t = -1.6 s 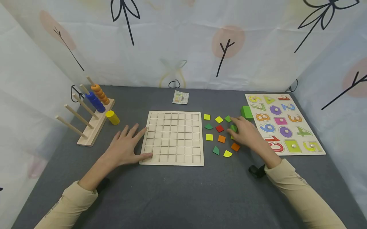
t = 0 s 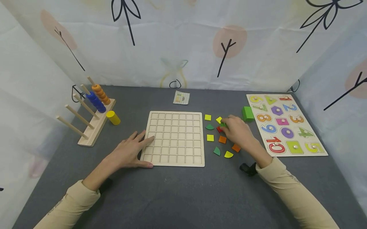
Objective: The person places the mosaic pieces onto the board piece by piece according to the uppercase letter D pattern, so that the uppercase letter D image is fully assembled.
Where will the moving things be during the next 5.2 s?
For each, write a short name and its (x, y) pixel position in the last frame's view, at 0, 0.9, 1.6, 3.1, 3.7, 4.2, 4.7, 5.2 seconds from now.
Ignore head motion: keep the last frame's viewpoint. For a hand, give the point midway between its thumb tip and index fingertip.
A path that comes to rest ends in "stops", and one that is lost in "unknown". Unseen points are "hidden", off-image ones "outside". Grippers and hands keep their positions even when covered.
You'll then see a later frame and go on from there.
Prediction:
green square tile: (224, 125) (186, 118) (161, 119) stops
right hand: (220, 126) (182, 120) (157, 122) (158, 124) (159, 123) (171, 116) (199, 114) (221, 116)

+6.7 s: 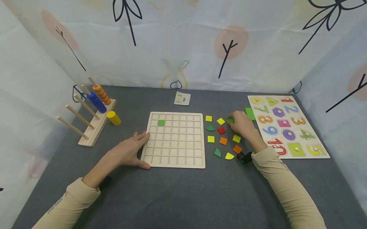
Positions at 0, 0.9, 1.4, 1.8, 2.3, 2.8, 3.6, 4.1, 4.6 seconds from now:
green square tile: (230, 120) (201, 116) (181, 118) (172, 120) (168, 121) stops
right hand: (227, 121) (198, 117) (178, 120) (169, 121) (165, 124) (164, 124) (165, 124) (167, 124) (180, 119)

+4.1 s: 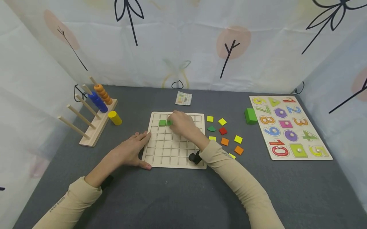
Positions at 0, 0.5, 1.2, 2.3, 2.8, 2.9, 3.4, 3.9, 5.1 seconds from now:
yellow square tile: (210, 118) (210, 118) (210, 118) (210, 118) (208, 118) (207, 118) (199, 116) (182, 118) (176, 122)
right hand: (169, 124) (182, 119) (204, 118) (206, 120) (205, 119) (204, 119) (195, 118) (179, 120) (173, 124)

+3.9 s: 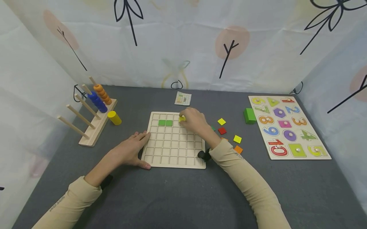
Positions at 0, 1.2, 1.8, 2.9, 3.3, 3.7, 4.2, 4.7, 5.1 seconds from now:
yellow square tile: (182, 118) (175, 122) stops
right hand: (178, 120) (172, 124) (173, 125) (179, 125) (192, 126) (205, 127) (207, 131) (207, 127) (207, 130)

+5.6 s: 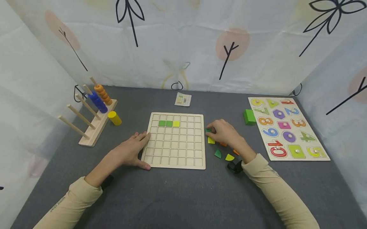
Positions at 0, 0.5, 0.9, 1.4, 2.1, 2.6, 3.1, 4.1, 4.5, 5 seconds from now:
dark green quarter-circle tile: (208, 130) (208, 129) (207, 128) (200, 126) (183, 127) (183, 129) stops
right hand: (205, 132) (205, 131) (204, 130) (196, 128) (179, 130) (178, 131) (181, 134) (180, 135) (189, 135) (201, 138)

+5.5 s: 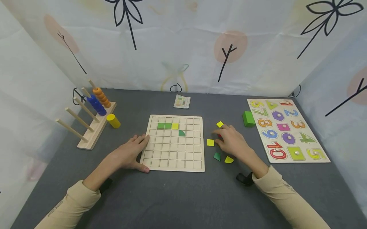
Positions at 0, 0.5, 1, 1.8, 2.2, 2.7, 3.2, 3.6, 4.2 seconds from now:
red square tile: (220, 135) (220, 135) (220, 134) (218, 133) (208, 135) (195, 138) (185, 141) (181, 140) (180, 140)
right hand: (213, 138) (218, 138) (219, 135) (215, 136) (205, 137) (193, 141) (184, 143) (180, 143) (180, 142)

